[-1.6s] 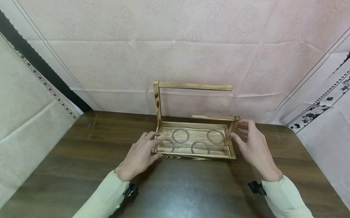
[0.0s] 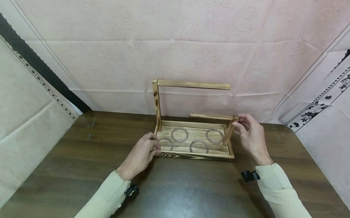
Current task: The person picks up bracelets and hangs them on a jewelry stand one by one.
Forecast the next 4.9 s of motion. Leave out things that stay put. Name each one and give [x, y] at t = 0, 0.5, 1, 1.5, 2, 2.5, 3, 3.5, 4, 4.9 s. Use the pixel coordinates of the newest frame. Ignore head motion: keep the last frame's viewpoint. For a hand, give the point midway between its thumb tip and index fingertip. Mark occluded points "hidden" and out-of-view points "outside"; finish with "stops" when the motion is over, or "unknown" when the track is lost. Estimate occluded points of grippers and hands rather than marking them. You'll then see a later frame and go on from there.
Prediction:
left hand: [159, 151] [157, 147] [157, 147] [166, 141] [176, 136] [182, 135] [185, 135] [189, 134] [192, 133] [199, 131]

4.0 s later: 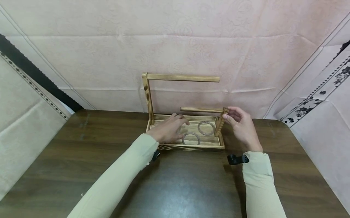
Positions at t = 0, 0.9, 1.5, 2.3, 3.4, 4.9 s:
left hand: [187, 130] [194, 128] [198, 128] [206, 128] [212, 130] [210, 132]

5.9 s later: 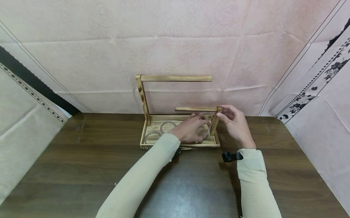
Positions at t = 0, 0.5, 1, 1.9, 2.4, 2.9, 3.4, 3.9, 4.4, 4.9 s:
translucent lilac bracelet: [203, 129] [203, 130] [201, 131] [194, 132] [188, 131] [185, 129] [181, 128] [177, 127] [174, 124] [172, 123]
left hand: [206, 132] [207, 132] [205, 133] [199, 133] [194, 131] [189, 132] [185, 131] [181, 128] [176, 125] [173, 124]

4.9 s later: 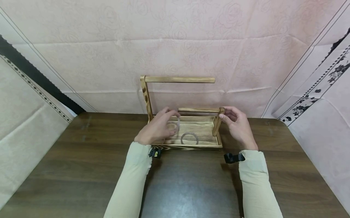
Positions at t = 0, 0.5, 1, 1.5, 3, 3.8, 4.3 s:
translucent lilac bracelet: [175, 123] [174, 121] [174, 118] [173, 116] [181, 115] [184, 116] [186, 116]
left hand: [177, 124] [175, 123] [174, 120] [173, 118] [180, 115] [184, 115] [186, 116]

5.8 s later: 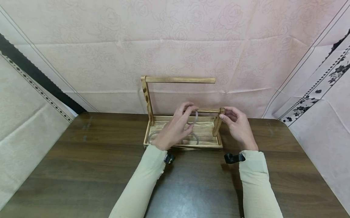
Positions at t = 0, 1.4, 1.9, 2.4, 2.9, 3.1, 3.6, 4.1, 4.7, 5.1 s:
translucent lilac bracelet: [195, 117] [202, 118] [205, 118] [208, 118] [210, 118] [211, 118] [211, 118] [210, 117] [208, 115] [209, 114]
left hand: [195, 117] [202, 118] [205, 117] [207, 116] [210, 117] [211, 117] [211, 118] [212, 117] [211, 116] [209, 117]

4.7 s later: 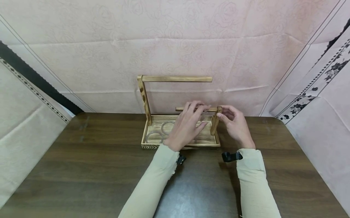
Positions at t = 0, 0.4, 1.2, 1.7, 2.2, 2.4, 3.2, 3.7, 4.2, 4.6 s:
left hand: [208, 115] [206, 116] [198, 120] [195, 132] [191, 137] [191, 139] stops

